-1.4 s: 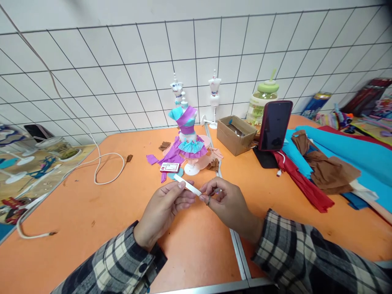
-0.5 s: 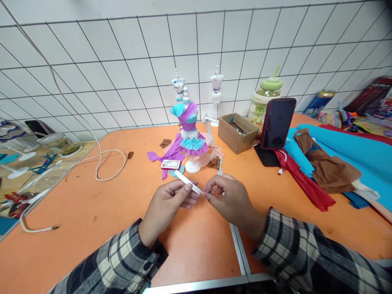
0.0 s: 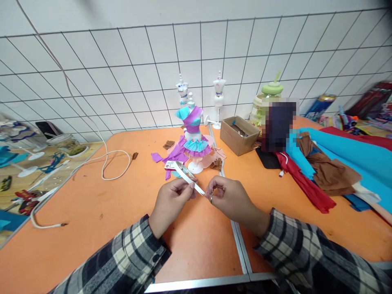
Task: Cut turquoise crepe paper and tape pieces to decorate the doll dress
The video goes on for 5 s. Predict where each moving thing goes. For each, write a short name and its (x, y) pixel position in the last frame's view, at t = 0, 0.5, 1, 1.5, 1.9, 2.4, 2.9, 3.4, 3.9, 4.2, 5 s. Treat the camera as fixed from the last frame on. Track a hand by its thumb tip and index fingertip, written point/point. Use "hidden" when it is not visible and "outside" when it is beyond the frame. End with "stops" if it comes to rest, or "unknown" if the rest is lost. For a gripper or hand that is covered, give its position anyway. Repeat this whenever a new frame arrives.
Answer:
white tape roll: (186, 174) (188, 173) (168, 167) (171, 170) (172, 172) (172, 174) (172, 174) (176, 177) (176, 178) (179, 179) (179, 180)
small metal scissors: (212, 194) (215, 186) (214, 189) (207, 207) (207, 207) (204, 209) (208, 201) (211, 207) (212, 215) (209, 213) (213, 213)
left hand: (198, 184)/(199, 184) (199, 190)/(199, 180) (195, 186)/(186, 164) (199, 190)/(190, 163) (199, 192)/(191, 166) (196, 188)/(189, 169) (188, 180)/(187, 171) (184, 180)/(187, 178) (190, 182)/(189, 185) (194, 186)/(193, 181) (191, 183)/(190, 188)
right hand: (210, 195)/(210, 194) (201, 196)/(210, 191) (199, 198)/(206, 194) (200, 219)/(203, 224) (200, 215)/(206, 225) (197, 222)/(203, 221) (200, 214)/(203, 212) (204, 223)/(203, 218) (206, 233)/(203, 228) (206, 231)/(204, 229) (205, 226)/(204, 224)

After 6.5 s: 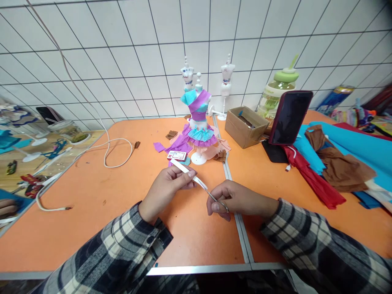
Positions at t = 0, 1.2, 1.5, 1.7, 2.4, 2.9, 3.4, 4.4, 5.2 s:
white tape roll: (183, 168) (180, 161) (169, 159) (180, 164) (186, 170) (183, 168) (175, 163) (180, 167) (180, 166)
small metal scissors: (217, 201) (212, 201) (212, 190) (220, 172) (217, 181) (217, 183) (215, 201) (208, 201) (208, 203)
left hand: (197, 173)/(196, 177) (195, 172)/(194, 169) (181, 161)/(183, 159) (190, 170)/(192, 168) (199, 179)/(199, 175) (204, 189)/(198, 169) (200, 186)/(195, 167) (204, 193)/(200, 173) (204, 194)/(201, 171)
right hand: (210, 211)/(211, 216) (205, 209)/(206, 215) (205, 198)/(207, 203) (211, 180)/(211, 174) (202, 192)/(214, 185) (202, 191)/(215, 185) (206, 214)/(209, 214) (201, 217)/(208, 216) (201, 218)/(210, 217)

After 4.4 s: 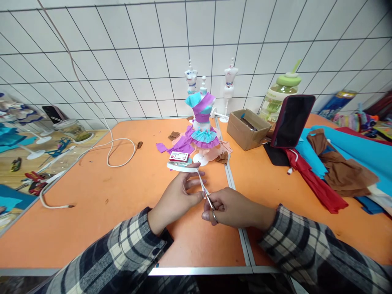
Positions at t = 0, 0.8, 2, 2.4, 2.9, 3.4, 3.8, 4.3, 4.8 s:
white tape roll: (183, 167) (183, 167) (183, 163) (181, 160) (173, 162) (182, 168) (184, 170) (177, 166) (175, 166)
small metal scissors: (209, 203) (210, 204) (212, 206) (212, 205) (215, 204) (216, 185) (214, 185) (221, 180) (213, 203)
left hand: (206, 194)/(203, 174) (207, 195)/(204, 172) (203, 184)/(196, 159) (199, 176)/(190, 155) (197, 179)/(189, 157) (204, 185)/(198, 167) (208, 188)/(197, 162) (200, 181)/(192, 168) (201, 184)/(194, 168)
right hand: (202, 218)/(209, 218) (203, 219)/(212, 218) (201, 217)/(207, 222) (202, 217)/(205, 221) (204, 215)/(203, 215) (204, 190)/(201, 181) (208, 190)/(203, 181) (209, 184)/(206, 178) (202, 214)/(203, 220)

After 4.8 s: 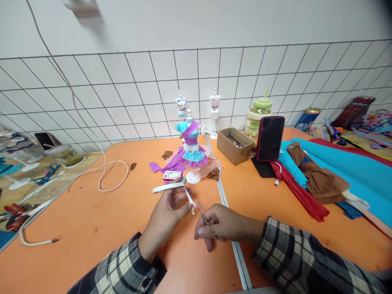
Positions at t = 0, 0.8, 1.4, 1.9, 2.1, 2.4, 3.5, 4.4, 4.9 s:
white tape roll: (168, 187) (168, 188) (170, 189) (171, 191) (171, 190) (171, 191) (171, 186) (154, 185) (170, 188)
small metal scissors: (206, 222) (204, 226) (204, 226) (203, 224) (202, 223) (202, 223) (203, 219) (204, 218) (209, 200)
left hand: (193, 203)/(187, 188) (194, 205)/(188, 184) (196, 209)/(190, 188) (199, 211)/(192, 187) (198, 210)/(191, 189) (198, 209)/(192, 188) (194, 200)/(189, 180) (170, 182)/(171, 176) (193, 201)/(186, 183)
right hand: (196, 236)/(198, 243) (197, 244)/(204, 247) (196, 240)/(203, 245) (196, 239)/(204, 239) (195, 238)/(204, 237) (196, 238)/(205, 237) (197, 235)/(206, 234) (194, 228)/(193, 237) (200, 209)/(199, 198)

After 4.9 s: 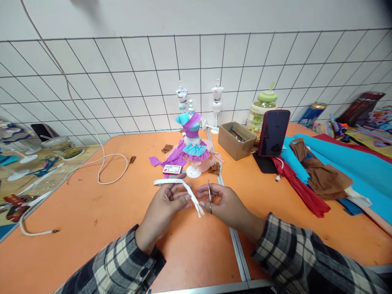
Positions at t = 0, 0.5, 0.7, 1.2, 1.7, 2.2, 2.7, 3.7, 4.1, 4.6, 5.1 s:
white tape roll: (170, 182) (170, 184) (169, 183) (176, 184) (172, 184) (173, 187) (158, 181) (166, 186) stops
small metal scissors: (209, 194) (212, 193) (209, 193) (211, 194) (212, 196) (212, 198) (211, 214) (205, 221) stops
left hand: (193, 195)/(186, 177) (195, 196)/(190, 180) (190, 189)/(190, 183) (197, 206)/(190, 177) (197, 204)/(180, 171) (197, 210)/(182, 171) (190, 196)/(171, 164) (197, 209)/(178, 166) stops
right hand: (200, 203)/(199, 192) (203, 200)/(202, 189) (203, 205)/(201, 199) (197, 208)/(199, 204) (199, 205)/(199, 200) (201, 203)/(200, 198) (201, 224)/(198, 218) (198, 238)/(204, 237) (196, 236)/(204, 233) (194, 236)/(208, 233) (196, 236)/(212, 234)

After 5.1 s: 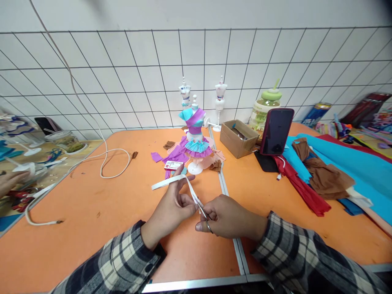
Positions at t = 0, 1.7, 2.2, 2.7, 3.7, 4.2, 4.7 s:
white tape roll: (168, 182) hidden hidden (29, 153) (128, 195) (162, 200) (162, 200)
small metal scissors: (204, 215) (203, 219) (204, 219) (206, 211) (254, 185) (192, 210) (164, 183)
peach crepe paper piece: (217, 155) (217, 155) (217, 155) (217, 155) (265, 179) (187, 186) hidden
brown crepe paper piece: (169, 145) (169, 145) (169, 145) (169, 145) (169, 145) (169, 145) (152, 175)
right hand: (196, 231)/(212, 229) (198, 236)/(200, 240) (197, 236)/(200, 239) (199, 226)/(198, 227) (249, 189)/(252, 186) (190, 223)/(188, 204) (158, 193)/(158, 180)

